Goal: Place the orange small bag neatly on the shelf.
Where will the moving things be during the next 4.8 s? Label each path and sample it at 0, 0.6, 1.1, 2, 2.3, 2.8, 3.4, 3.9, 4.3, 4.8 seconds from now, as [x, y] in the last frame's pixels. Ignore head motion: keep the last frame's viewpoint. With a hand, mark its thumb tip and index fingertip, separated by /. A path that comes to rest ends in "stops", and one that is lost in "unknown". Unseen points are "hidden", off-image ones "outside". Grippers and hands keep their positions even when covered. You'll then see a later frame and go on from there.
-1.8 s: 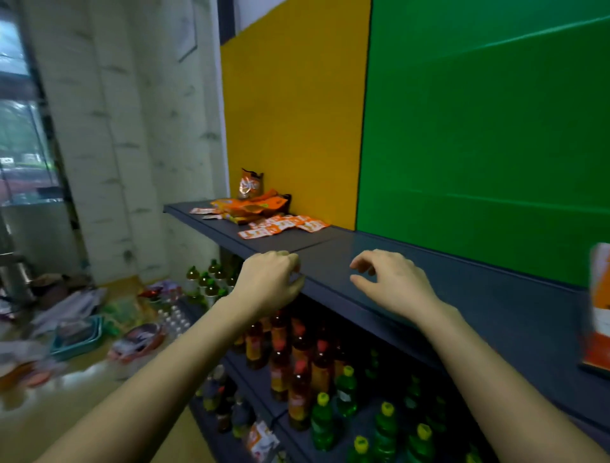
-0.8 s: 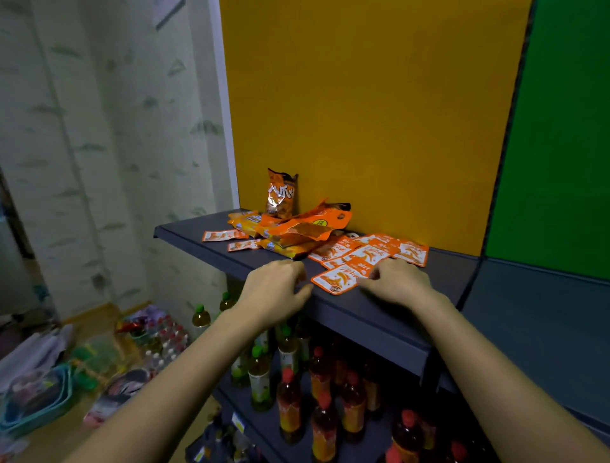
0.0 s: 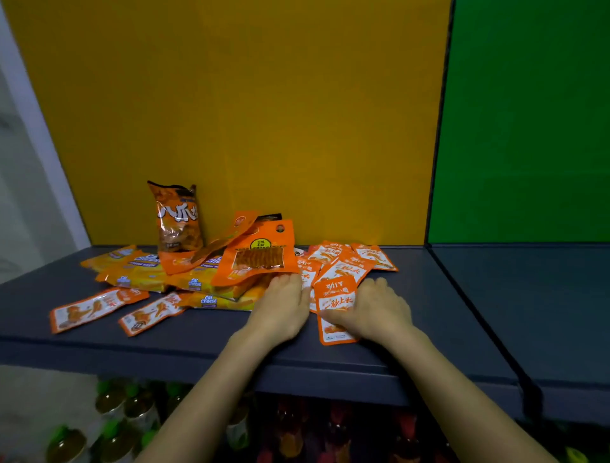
small orange and white sachet: [335, 307] [355, 270] [368, 263] [417, 277] [419, 282] [424, 283] [454, 292] outside outside outside
small orange and white sachet: [343, 271] [330, 273] [342, 276] [392, 288] [397, 294] [405, 296] [431, 294] outside outside outside
small orange and white sachet: [307, 275] [301, 273] [305, 280] [348, 284] [363, 287] [370, 279] [394, 280] [482, 271] outside outside
small orange and white sachet: hidden hidden hidden hidden hidden hidden [405, 298] [512, 317] outside outside
left hand: [309, 283]/[303, 274] [307, 276]/[291, 277] [330, 290]/[295, 271] [371, 291]/[328, 274] [384, 303]/[337, 268] [386, 298]/[347, 272] [413, 295]/[397, 275] [514, 291]/[515, 289] outside outside
right hand: [318, 307]/[359, 283] [349, 264]/[381, 263] [356, 266]/[384, 257] [403, 286]/[408, 276] [405, 289]/[410, 279] [412, 289]/[417, 282] [436, 297]/[435, 292] outside outside outside

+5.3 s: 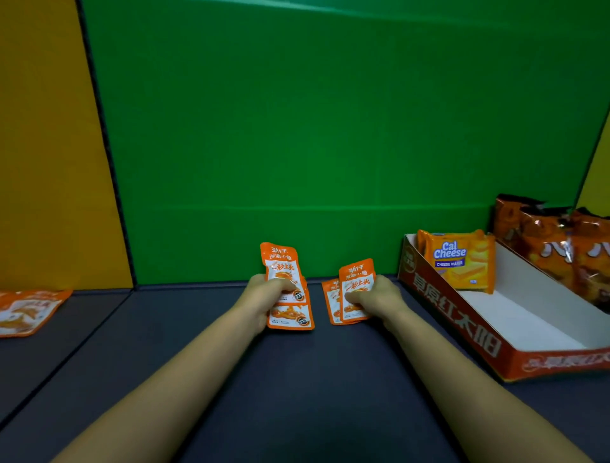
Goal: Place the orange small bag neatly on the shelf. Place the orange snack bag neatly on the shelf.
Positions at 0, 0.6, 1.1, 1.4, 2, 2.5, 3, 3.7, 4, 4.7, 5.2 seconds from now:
small orange and white sachet: [357, 288] [363, 282] [373, 292] [366, 291] [372, 297] [376, 298] [382, 298] stops
small orange and white sachet: [333, 302] [343, 296] [351, 296] stops
small orange and white sachet: [283, 271] [278, 277] [280, 278] [282, 280] [289, 280] [325, 282] [366, 263] [355, 338] [357, 341] [309, 350] [305, 363]
small orange and white sachet: [291, 311] [285, 318] [287, 321] [289, 323] [296, 324] [326, 339] [313, 303] [303, 304] [302, 306] [301, 299] [301, 299]
left hand: [295, 290]/[294, 284] [294, 289]/[292, 284] [296, 291]/[294, 285] [297, 291]/[296, 286] [306, 293]/[304, 288] [344, 301]/[337, 289] [321, 285]/[321, 284] [295, 282]/[281, 289] [295, 285]/[274, 290] [252, 282]/[245, 285] [196, 322]/[189, 313]
right hand: [344, 295]/[356, 288] [360, 273]/[365, 279] [370, 283]/[378, 285] [364, 281]/[370, 284] [377, 287]/[395, 284] [334, 272]/[338, 280] [371, 247]/[373, 253] [356, 311]/[366, 313] [358, 309]/[367, 315] [317, 319]/[334, 329] [279, 314]/[270, 303]

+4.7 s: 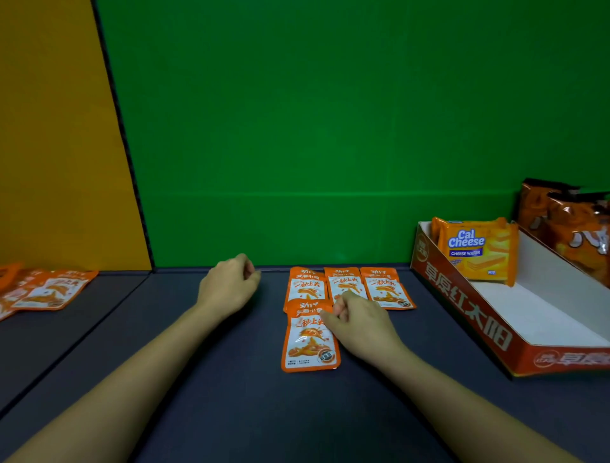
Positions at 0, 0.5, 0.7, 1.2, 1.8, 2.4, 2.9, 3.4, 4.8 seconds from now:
small orange and white sachet: [310, 335] [298, 345] stops
flat orange bag of snack sticks: [8, 276] [8, 276] [8, 276] [8, 276] outside outside outside outside hidden
left hand: [257, 265]/[250, 268] [193, 300]/[189, 292] [101, 352]/[96, 338] outside outside outside outside outside [284, 445]/[311, 438]
right hand: [318, 305]/[333, 316] [274, 298]/[267, 287] [188, 331]/[181, 318] outside outside outside outside outside unknown

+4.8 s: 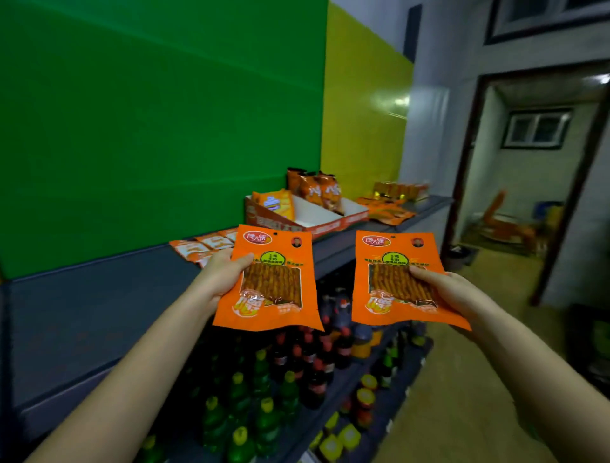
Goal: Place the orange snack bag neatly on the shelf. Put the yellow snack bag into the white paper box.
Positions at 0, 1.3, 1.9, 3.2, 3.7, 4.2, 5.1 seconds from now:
flat orange bag of snack sticks: [402, 281] [475, 211] [447, 198] [415, 202] [425, 194] hidden hidden
flat orange bag of snack sticks: [271, 281] [419, 206] [411, 201] [409, 204] [418, 200] hidden hidden
left hand: [254, 252]/[259, 253] [411, 196]/[416, 195] [404, 193]/[402, 192] [393, 200]/[387, 198] [403, 195]/[396, 198] [421, 222]/[420, 231] [360, 284]/[350, 295]
right hand: [405, 268]/[403, 276] [474, 206]/[471, 210] [445, 194]/[442, 198] [411, 199]/[409, 197] [417, 190]/[409, 186] [418, 214]/[409, 212] [346, 265]/[330, 265]

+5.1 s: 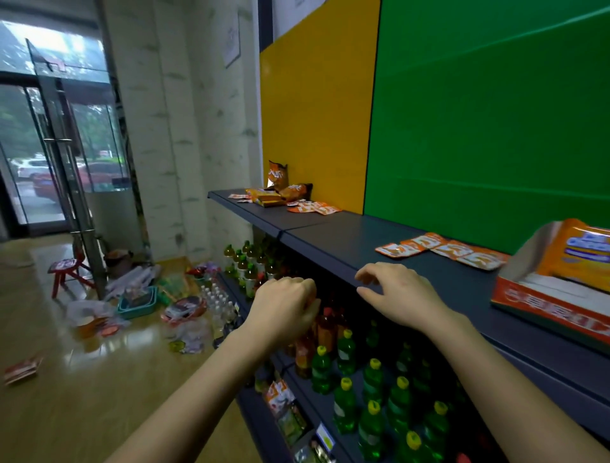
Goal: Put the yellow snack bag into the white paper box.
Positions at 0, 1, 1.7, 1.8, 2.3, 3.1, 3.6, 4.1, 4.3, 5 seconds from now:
yellow Cal Cheese wafer pack: [270, 202] [270, 202] [270, 202] [270, 202] [270, 202] [269, 203] [269, 199] [257, 185] [262, 190] [262, 190]
left hand: [322, 291]/[312, 289] [225, 207]/[225, 208] [237, 190]/[239, 191] [241, 188]/[242, 189] [260, 186]/[255, 194] [260, 190]/[269, 191] [261, 192]/[266, 192] [254, 179]/[254, 181] [256, 183]/[259, 187] [256, 184]/[259, 187]
right hand: [354, 282]/[351, 271] [251, 201]/[254, 201] [260, 183]/[273, 186] [262, 185]/[276, 189] [263, 189]/[275, 200] [275, 193]/[274, 196] [272, 191]/[270, 193] [266, 188]/[266, 190] [266, 188]/[266, 190] [268, 187]/[273, 190]

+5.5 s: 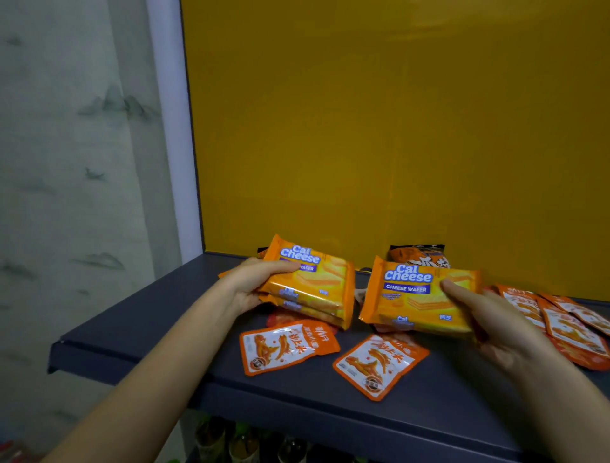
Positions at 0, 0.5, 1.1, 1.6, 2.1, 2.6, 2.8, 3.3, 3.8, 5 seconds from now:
yellow Cal Cheese wafer pack: [419, 297] [346, 284] [334, 283] [331, 282] [336, 292] [579, 373] outside hidden hidden outside
yellow Cal Cheese wafer pack: [307, 276] [244, 253] [256, 259] [248, 258] [239, 246] [354, 224] [515, 267] outside outside outside
yellow Cal Cheese wafer pack: [303, 306] [235, 276] [245, 280] [238, 283] [233, 276] [344, 266] [511, 324] outside outside outside
yellow Cal Cheese wafer pack: [227, 274] [227, 274] [246, 294] [246, 295] [246, 286] [360, 279] [542, 345] outside hidden outside
left hand: [300, 270]/[298, 270] [237, 244]/[237, 252] [245, 252]/[251, 262] [238, 251]/[240, 257] [227, 241]/[231, 244] [339, 217]/[346, 221] [495, 256]/[503, 259] outside outside outside
right hand: [433, 279]/[430, 283] [368, 272]/[368, 279] [356, 272]/[356, 276] [349, 271]/[352, 275] [361, 280]/[360, 289] outside outside unknown

